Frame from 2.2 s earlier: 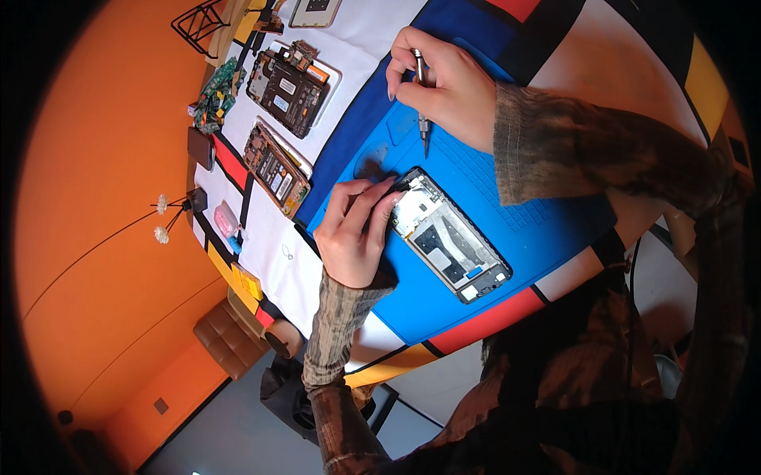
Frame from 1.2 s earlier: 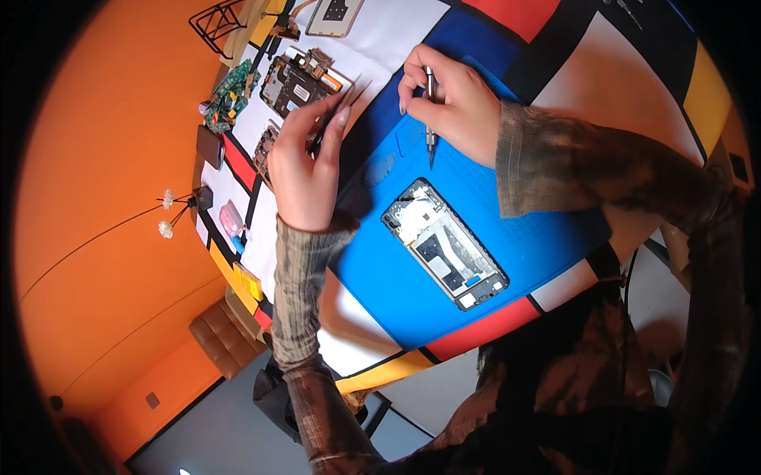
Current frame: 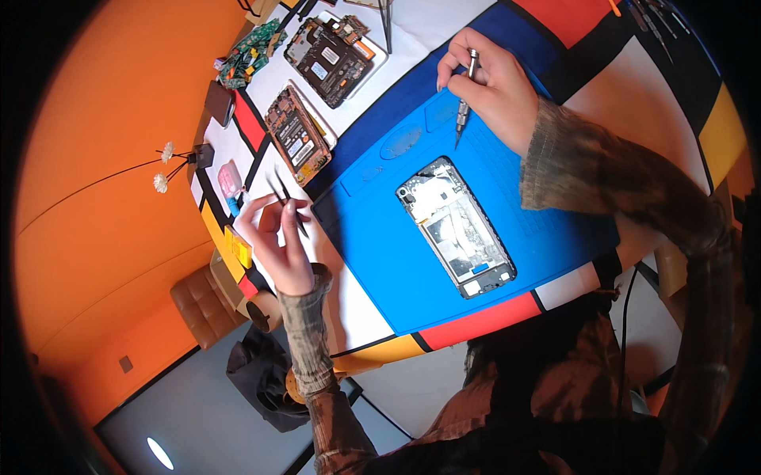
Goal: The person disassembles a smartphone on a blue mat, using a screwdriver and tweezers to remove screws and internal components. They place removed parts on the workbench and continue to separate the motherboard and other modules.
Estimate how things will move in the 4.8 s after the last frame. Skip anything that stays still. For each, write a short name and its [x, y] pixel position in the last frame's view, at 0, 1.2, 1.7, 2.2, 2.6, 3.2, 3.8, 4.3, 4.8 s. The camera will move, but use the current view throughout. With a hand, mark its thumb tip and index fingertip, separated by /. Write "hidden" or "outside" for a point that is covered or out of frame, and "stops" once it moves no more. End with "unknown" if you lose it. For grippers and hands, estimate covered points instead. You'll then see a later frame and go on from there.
silver precision screwdriver: [466, 97] [470, 97] [468, 103] [464, 113] [466, 118] [465, 130] [470, 124] stops
black curved tweezers: [289, 204] [371, 206] [405, 223] [423, 229] [428, 226] [390, 190] [409, 211] [421, 223] [377, 168]
left hand: [291, 206]/[282, 200] [395, 194]/[410, 177] [430, 212]/[434, 187] [442, 212]/[442, 185] [446, 212]/[441, 184] [416, 179]/[429, 172] [433, 197]/[436, 178] [439, 201]/[439, 170] [388, 157]/[422, 158]
right hand: [453, 79]/[461, 72] [454, 81]/[471, 67] [462, 83]/[472, 68] [459, 88]/[465, 80] [468, 92]/[475, 81] [474, 114]/[474, 101] [471, 107]/[475, 92] stops

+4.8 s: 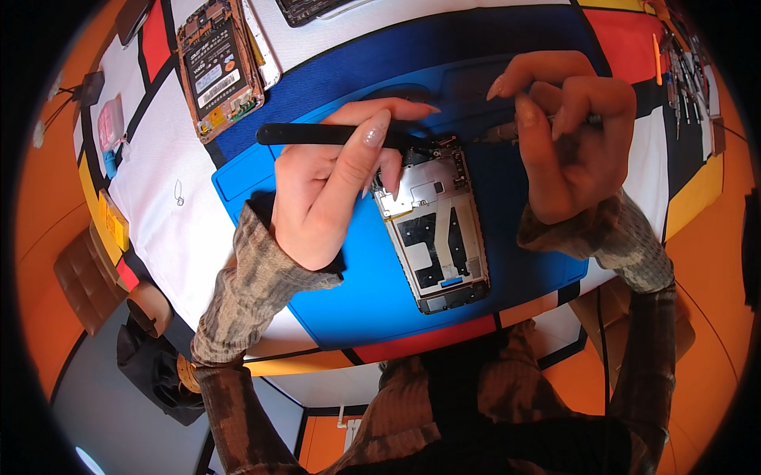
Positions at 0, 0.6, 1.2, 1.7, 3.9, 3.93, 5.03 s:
black curved tweezers: [345, 135] [401, 233] [431, 259] [368, 191] [420, 244] [419, 245] [421, 238]
left hand: [377, 125]/[413, 137] [429, 205]/[442, 176] [435, 220]/[448, 199] [408, 185]/[421, 167] [445, 208]/[435, 186] stops
right hand: [532, 106]/[564, 104] [528, 101]/[558, 94] [520, 108]/[550, 101] [535, 111]/[569, 106] [503, 129]/[560, 123] [502, 130]/[558, 126] [512, 110]/[557, 109]

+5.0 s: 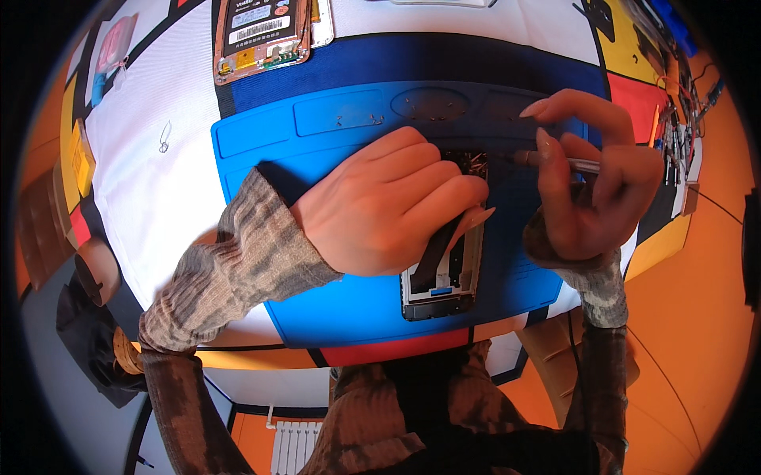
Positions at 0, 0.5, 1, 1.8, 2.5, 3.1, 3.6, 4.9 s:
silver precision screwdriver: [565, 163] [563, 158] [562, 168] [571, 161] [569, 158] [575, 138] [591, 135] [510, 223]
black curved tweezers: [438, 245] [437, 225] [438, 222] [436, 218] [432, 220] [403, 145] [381, 193] [553, 152]
left hand: [466, 218]/[467, 194] [464, 209]/[464, 192] [464, 207]/[463, 189] [463, 210]/[467, 192] [460, 208]/[468, 192] [436, 146]/[461, 141] [421, 189]/[441, 166] [423, 205]/[446, 163]
right hand: [549, 149]/[594, 161] [550, 155]/[596, 160] [535, 162]/[582, 200] [544, 149]/[587, 154] [548, 159]/[592, 155] [579, 133]/[603, 132] [565, 162]/[579, 161] [514, 153]/[520, 126]

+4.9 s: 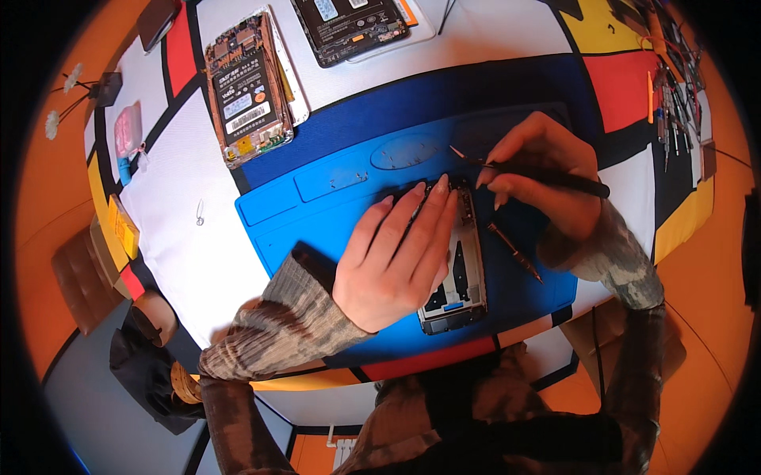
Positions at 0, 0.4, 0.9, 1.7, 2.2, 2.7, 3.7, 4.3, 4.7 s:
silver precision screwdriver: [514, 251] [514, 251] [514, 251] [514, 251] [514, 251] [514, 251] [511, 206] [534, 191] [521, 222]
black curved tweezers: [537, 173] [535, 199] [505, 223] [483, 205] [542, 193] [543, 215] [325, 228] [320, 230] [312, 236]
left hand: [430, 241]/[442, 202] [444, 248]/[438, 205] [440, 245]/[440, 205] [444, 248]/[441, 206] [436, 248]/[437, 209] [434, 287]/[438, 273] [339, 226]/[357, 258] [318, 225]/[348, 264] [317, 234]/[344, 266]
right hand: [500, 182]/[501, 155] [498, 211]/[514, 190] [487, 222]/[506, 231] [487, 216]/[497, 231] [506, 167]/[525, 148] [513, 187]/[535, 204] [512, 214]/[522, 199] [515, 175]/[538, 164] [513, 213]/[514, 208]

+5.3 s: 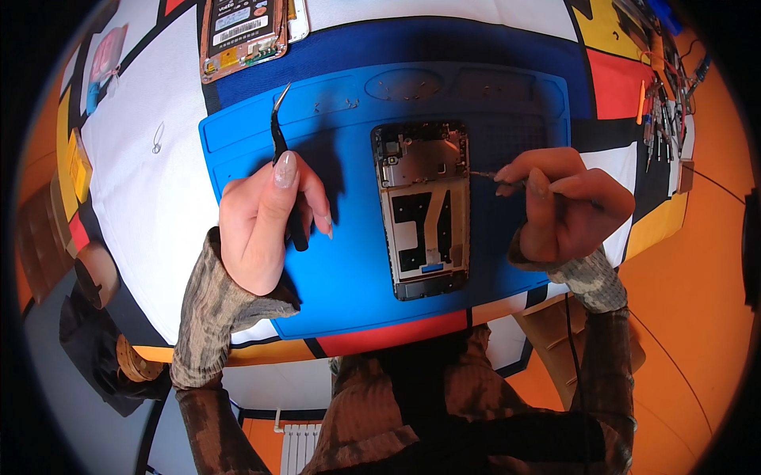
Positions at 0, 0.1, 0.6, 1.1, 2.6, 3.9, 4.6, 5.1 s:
silver precision screwdriver: [529, 183] [527, 183] [525, 200] [532, 185] [532, 182] [538, 174] [530, 173] [535, 177]
black curved tweezers: [285, 166] [284, 166] [290, 169] [298, 166] [302, 183] [303, 172] stops
left hand: [278, 152]/[319, 214] [280, 155]/[319, 215] [285, 155]/[323, 211] [302, 156]/[327, 210] [315, 165]/[328, 218] [331, 175]/[340, 197] [340, 184]/[347, 183] [336, 185]/[334, 192]
right hand: [524, 182]/[548, 176] [522, 182]/[541, 182] [498, 184]/[541, 220] [507, 175]/[552, 195] [515, 185]/[560, 212] [541, 177]/[590, 181] [536, 177]/[582, 181] [541, 184]/[588, 187]

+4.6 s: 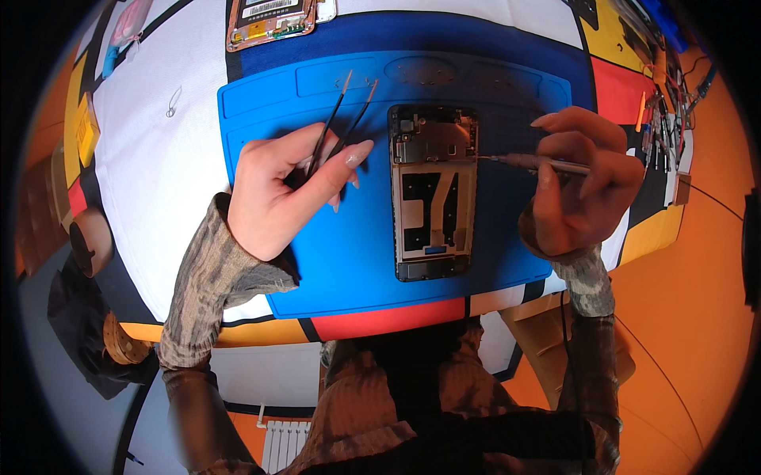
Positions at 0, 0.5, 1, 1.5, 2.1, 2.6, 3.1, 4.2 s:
silver precision screwdriver: [537, 163] [544, 167] [576, 148] [545, 154] [504, 169] [472, 169] [472, 175] [482, 173]
black curved tweezers: [326, 145] [323, 146] [301, 153] [298, 122] [325, 124] [331, 121] stops
left hand: [355, 159]/[361, 161] [350, 161]/[347, 169] [332, 156]/[331, 163] [299, 103]/[320, 176] [348, 117]/[354, 173] [355, 121]/[360, 170] [362, 123]/[361, 167] [362, 123]/[364, 166]
right hand: [543, 165]/[586, 170] [548, 172]/[592, 175] [568, 149]/[602, 136] [556, 148]/[544, 133] [473, 164]/[464, 141] [442, 147]/[473, 170] [442, 149]/[470, 178] [452, 159]/[503, 204]

